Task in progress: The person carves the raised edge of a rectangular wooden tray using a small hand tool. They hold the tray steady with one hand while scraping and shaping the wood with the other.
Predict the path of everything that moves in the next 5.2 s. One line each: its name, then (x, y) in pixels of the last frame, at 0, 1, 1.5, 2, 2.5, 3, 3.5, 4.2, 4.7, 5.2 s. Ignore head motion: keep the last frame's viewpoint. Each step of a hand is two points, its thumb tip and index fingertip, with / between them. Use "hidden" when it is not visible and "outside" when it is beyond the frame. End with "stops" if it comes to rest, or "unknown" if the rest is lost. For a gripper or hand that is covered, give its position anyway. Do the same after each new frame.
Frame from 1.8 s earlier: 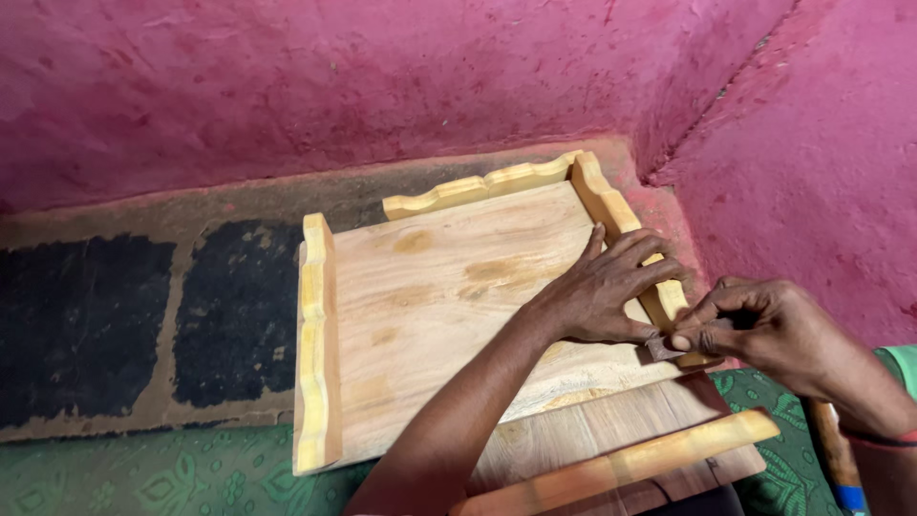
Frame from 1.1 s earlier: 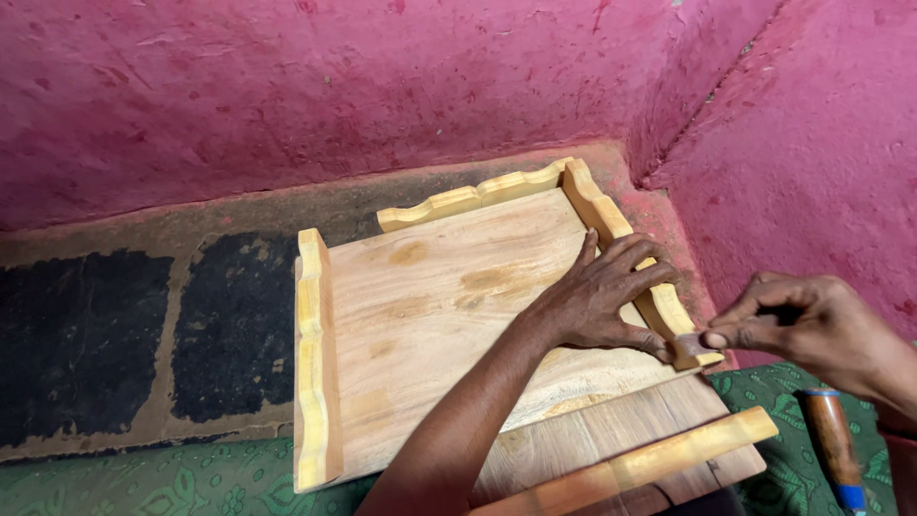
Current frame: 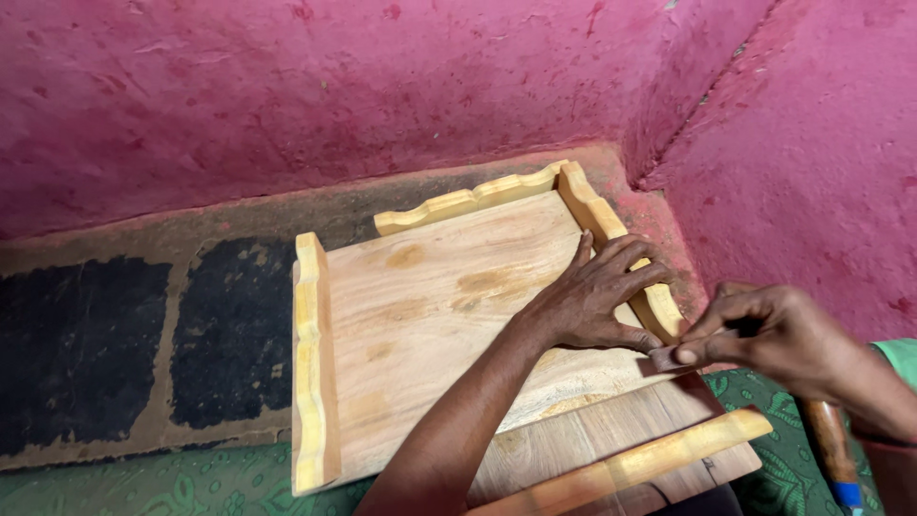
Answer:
small folded sandpaper strip: (666, 358) (691, 345) (659, 351) (653, 355) (684, 351) (668, 364) (656, 371) (666, 345) (656, 349) (669, 337)
right hand: (698, 356)/(692, 352) (700, 327)/(694, 333) (685, 347)/(688, 343) (681, 342)/(679, 338) (688, 344)/(681, 336) (697, 364)/(696, 352) (697, 365)/(690, 356) (690, 344)/(684, 341) (689, 336)/(682, 332) (674, 334)/(680, 330)

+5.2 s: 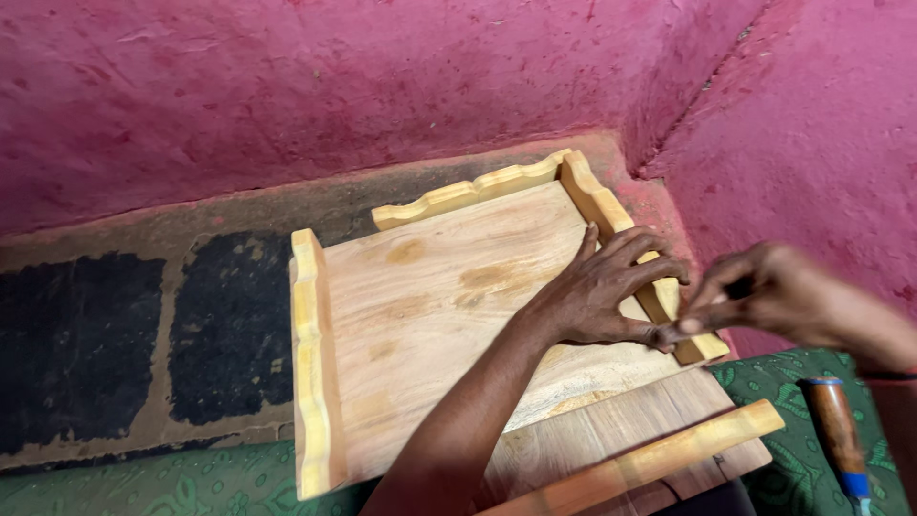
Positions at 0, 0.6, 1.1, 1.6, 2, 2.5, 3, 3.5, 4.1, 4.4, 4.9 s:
small folded sandpaper strip: (671, 333) (665, 332) (685, 319) (660, 342) (680, 335) (657, 364) (679, 345) (685, 351) (688, 340) (692, 335) (665, 362)
left hand: (657, 356)/(677, 275) (657, 351)/(681, 274) (653, 330)/(678, 267) (651, 329)/(681, 266) (652, 329)/(674, 265) (655, 329)/(679, 266) (655, 330)/(672, 265) (653, 328)/(674, 264) (652, 324)/(672, 262) (651, 326)/(672, 264) (644, 326)/(669, 266)
right hand: (677, 329)/(682, 325) (681, 326)/(684, 321) (690, 322)/(688, 320) (680, 330)/(680, 333) (684, 340)/(677, 335) (705, 354)/(708, 350) (691, 341)/(690, 337) (684, 351)/(688, 345) (688, 341)/(685, 327) (697, 335)/(707, 331) (682, 356)/(683, 349)

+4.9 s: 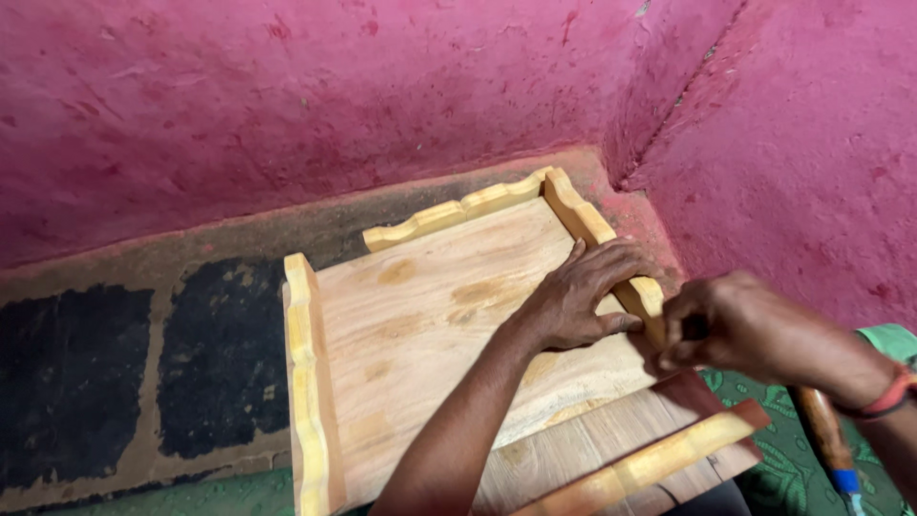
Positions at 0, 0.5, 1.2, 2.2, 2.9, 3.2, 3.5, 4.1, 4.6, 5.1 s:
wooden tray with scalloped rails: (467, 337) (476, 333) (466, 335) (469, 334) (484, 337) (491, 353) stops
small folded sandpaper strip: (659, 363) (668, 360) (659, 369) (752, 292) (727, 351) (747, 380) (714, 403) (677, 373) (714, 362) (633, 337)
left hand: (638, 327)/(659, 267) (647, 327)/(659, 264) (642, 328)/(658, 262) (653, 349)/(648, 263) (657, 403)/(665, 319) (665, 451)/(677, 345) (665, 448)/(678, 316) (662, 427)/(643, 261) (663, 404)/(625, 248) (659, 410)/(626, 251)
right hand: (675, 356)/(676, 349) (671, 354)/(671, 347) (692, 363)/(693, 353) (777, 286)/(763, 298) (748, 350)/(726, 359) (766, 385)/(751, 374) (746, 414)/(723, 396) (679, 369)/(691, 379) (736, 351)/(732, 350) (661, 330)/(671, 327)

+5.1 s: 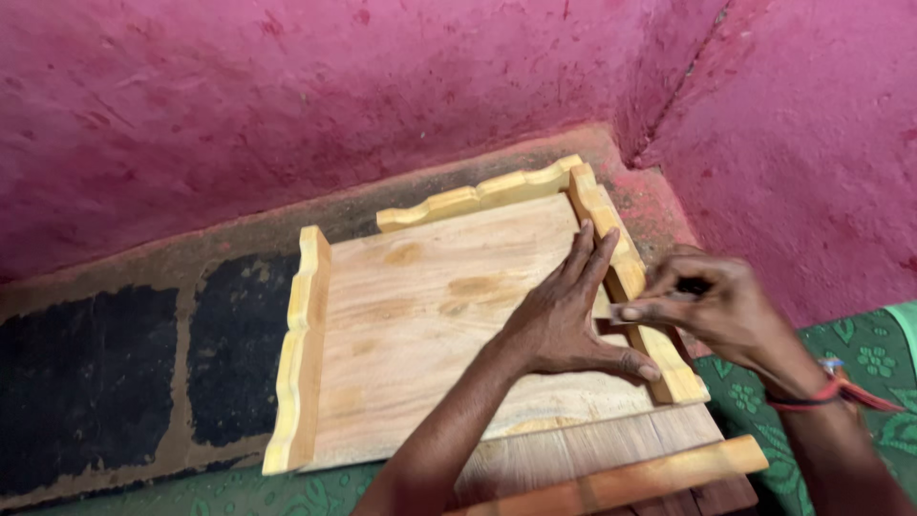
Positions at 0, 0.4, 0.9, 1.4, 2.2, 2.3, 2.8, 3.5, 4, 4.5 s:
small folded sandpaper strip: (615, 314) (614, 324) (653, 310) (621, 319) (653, 309) (616, 316) (648, 305) (653, 310) (615, 315) (645, 306)
left hand: (640, 386)/(606, 227) (642, 379)/(595, 226) (649, 375)/(629, 236) (647, 374)/(633, 250) stops

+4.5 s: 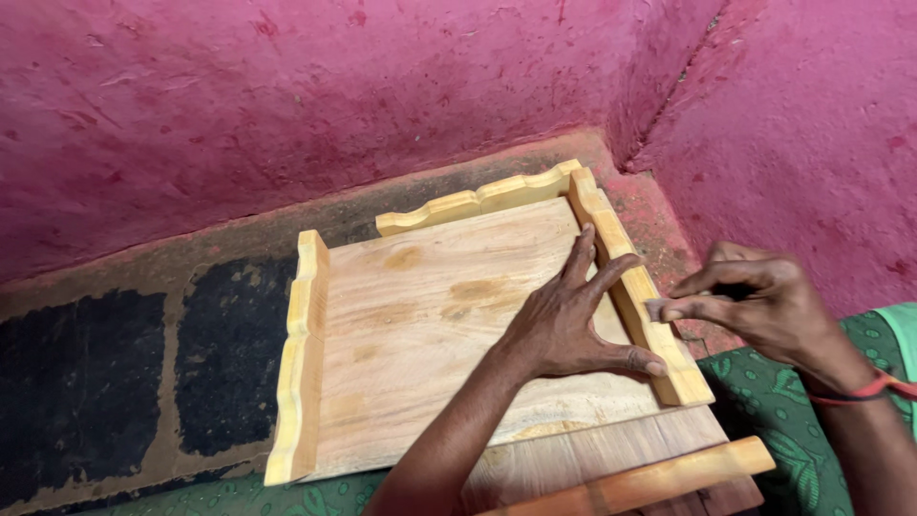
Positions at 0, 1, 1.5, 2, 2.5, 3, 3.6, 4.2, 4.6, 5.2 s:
small folded sandpaper strip: (656, 310) (651, 315) (626, 315) (643, 312) (635, 306) (623, 319) (615, 315) (635, 310) (620, 318) (781, 245)
right hand: (663, 309)/(660, 294) (658, 313)/(654, 304) (647, 314)/(643, 305) (664, 314)/(660, 303) (653, 305)/(650, 298) (644, 319)/(641, 314) (648, 317)/(650, 311) (659, 317)/(653, 300) (657, 327)/(656, 312) (801, 232)/(773, 241)

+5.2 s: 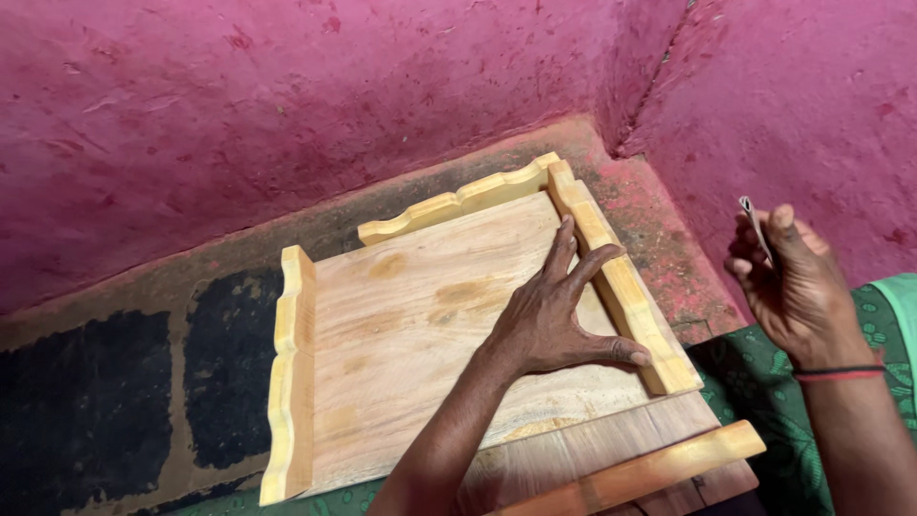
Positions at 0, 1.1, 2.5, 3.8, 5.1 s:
small folded sandpaper strip: (755, 226) (631, 310) (621, 309) (684, 300) (748, 349)
left hand: (638, 374)/(615, 250) (643, 358)/(620, 246) (635, 367)/(618, 246) (630, 361)/(606, 243) outside/(632, 501)
right hand: (773, 212)/(747, 223) (642, 298)/(648, 290) (650, 306)/(657, 304) (710, 306)/(694, 302) (760, 363)/(752, 392)

